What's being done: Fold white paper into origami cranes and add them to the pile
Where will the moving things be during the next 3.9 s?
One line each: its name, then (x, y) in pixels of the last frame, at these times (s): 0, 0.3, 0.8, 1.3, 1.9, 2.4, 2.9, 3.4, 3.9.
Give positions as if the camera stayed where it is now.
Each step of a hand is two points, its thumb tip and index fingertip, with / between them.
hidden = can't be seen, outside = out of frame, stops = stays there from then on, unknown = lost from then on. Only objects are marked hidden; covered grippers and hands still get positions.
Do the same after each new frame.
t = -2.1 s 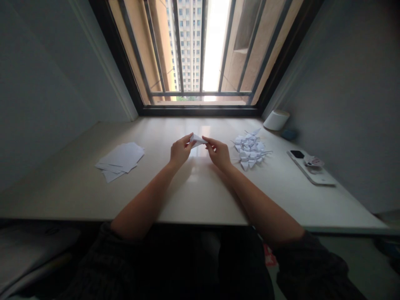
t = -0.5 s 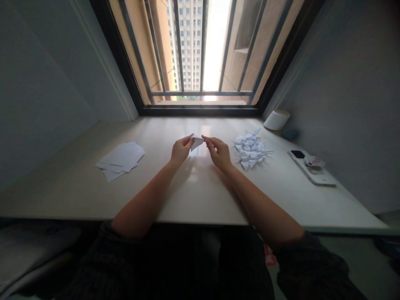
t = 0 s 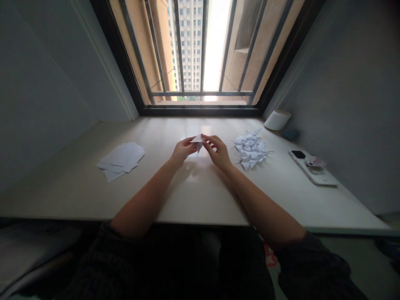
left hand: (201, 142)/(200, 139) (201, 142)/(200, 143) (202, 145)/(203, 140) (205, 146)/(205, 137) (203, 144)/(203, 138) (206, 144)/(207, 144) (203, 142)/(204, 144) stops
right hand: (204, 143)/(201, 135) (202, 145)/(201, 136) (204, 143)/(203, 136) (205, 144)/(204, 139) (205, 144)/(204, 138) (206, 140)/(208, 132) (206, 141)/(206, 134) (205, 143)/(203, 136) (204, 145)/(199, 137)

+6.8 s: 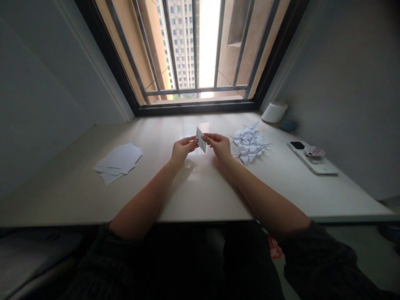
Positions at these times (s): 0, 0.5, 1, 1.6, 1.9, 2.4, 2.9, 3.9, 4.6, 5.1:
partly folded white origami paper: (201, 140) (200, 140) (201, 140) (201, 142) (200, 142) (196, 139) (194, 141) stops
left hand: (200, 139)/(198, 137) (197, 141)/(194, 141) (199, 139)/(197, 141) (202, 141)/(201, 144) (202, 141)/(200, 145) (197, 139)/(196, 140) (192, 134)/(195, 136) (192, 132)/(196, 135) (192, 133)/(192, 136) (189, 131)/(189, 135)
right hand: (203, 137)/(204, 135) (203, 137)/(204, 135) (203, 137)/(204, 135) (203, 138)/(201, 137) (203, 139)/(199, 139) (199, 140)/(198, 145) (196, 142)/(196, 147) (196, 143)/(196, 147) stops

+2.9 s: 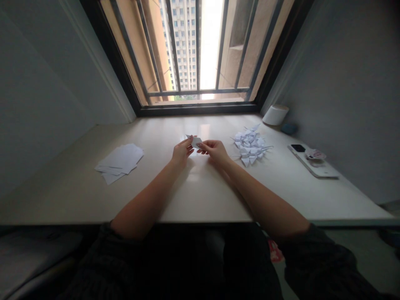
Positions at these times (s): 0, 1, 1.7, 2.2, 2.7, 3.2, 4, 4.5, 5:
left hand: (194, 136)/(197, 137) (194, 133)/(198, 136) (194, 134)/(194, 137) (191, 132)/(191, 136) (188, 131)/(190, 136) (184, 130)/(189, 138) (197, 136)/(197, 140) (192, 134)/(194, 137) (198, 136)/(202, 144)
right hand: (198, 143)/(198, 148) (198, 144)/(198, 148) (197, 145)/(197, 148) (196, 145)/(196, 148) (195, 146)/(196, 150) (194, 147)/(195, 151) (200, 142)/(198, 146) (197, 145)/(196, 148) (204, 142)/(199, 138)

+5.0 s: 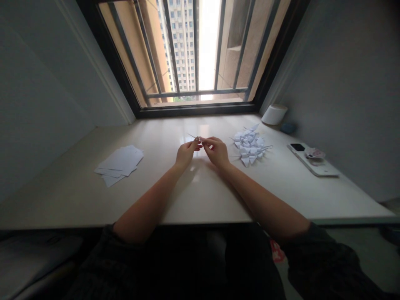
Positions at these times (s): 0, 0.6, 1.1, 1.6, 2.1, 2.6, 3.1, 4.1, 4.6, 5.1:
left hand: (198, 137)/(202, 145) (194, 138)/(196, 141) (192, 135)/(196, 142) (193, 136)/(197, 141) (190, 134)/(193, 142) (194, 137)/(197, 143) (197, 137)/(194, 132) (199, 138)/(200, 140) (195, 134)/(199, 143) (197, 135)/(200, 143)
right hand: (204, 143)/(199, 139) (198, 146)/(198, 141) (201, 141)/(199, 145) (199, 143)/(200, 144) (196, 148)/(201, 133) (199, 144)/(199, 146) (200, 143)/(200, 144) (203, 140)/(202, 141) (202, 142)/(201, 142) (203, 143)/(201, 138)

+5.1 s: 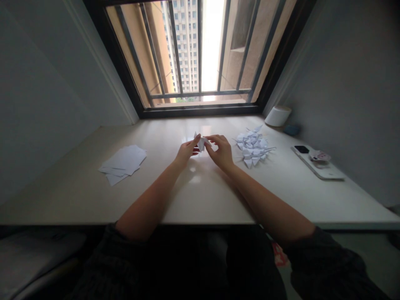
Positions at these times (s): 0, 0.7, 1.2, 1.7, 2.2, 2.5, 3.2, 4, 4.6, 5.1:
left hand: (200, 135)/(203, 144) (207, 142)/(209, 144) (206, 141)/(208, 140) (207, 140)/(207, 144) (206, 141)/(207, 143) (207, 143)/(207, 144) (207, 146)/(205, 143) (200, 143)/(201, 141) stops
right hand: (206, 143)/(203, 139) (209, 144)/(205, 139) (209, 140)/(210, 148) (208, 141)/(208, 145) (213, 142)/(209, 136) (213, 140)/(210, 136) (212, 144)/(206, 137) (203, 146)/(200, 138) stops

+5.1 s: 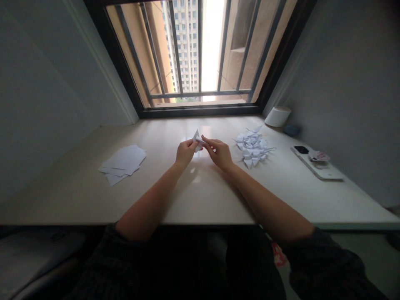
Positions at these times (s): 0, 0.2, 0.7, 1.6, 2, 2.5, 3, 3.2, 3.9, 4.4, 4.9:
partly folded white origami paper: (198, 141) (198, 141) (201, 140) (200, 137) (199, 137) (203, 141) (205, 141) (205, 142) (206, 140) stops
left hand: (199, 141)/(202, 145) (198, 141)/(202, 144) (203, 146)/(201, 136) (200, 141)/(203, 140) (200, 141)/(199, 132) (202, 145)/(204, 136) (200, 145)/(204, 136) (206, 147)/(206, 136) (207, 145)/(206, 138) (208, 146)/(204, 137) (204, 144)/(203, 142)

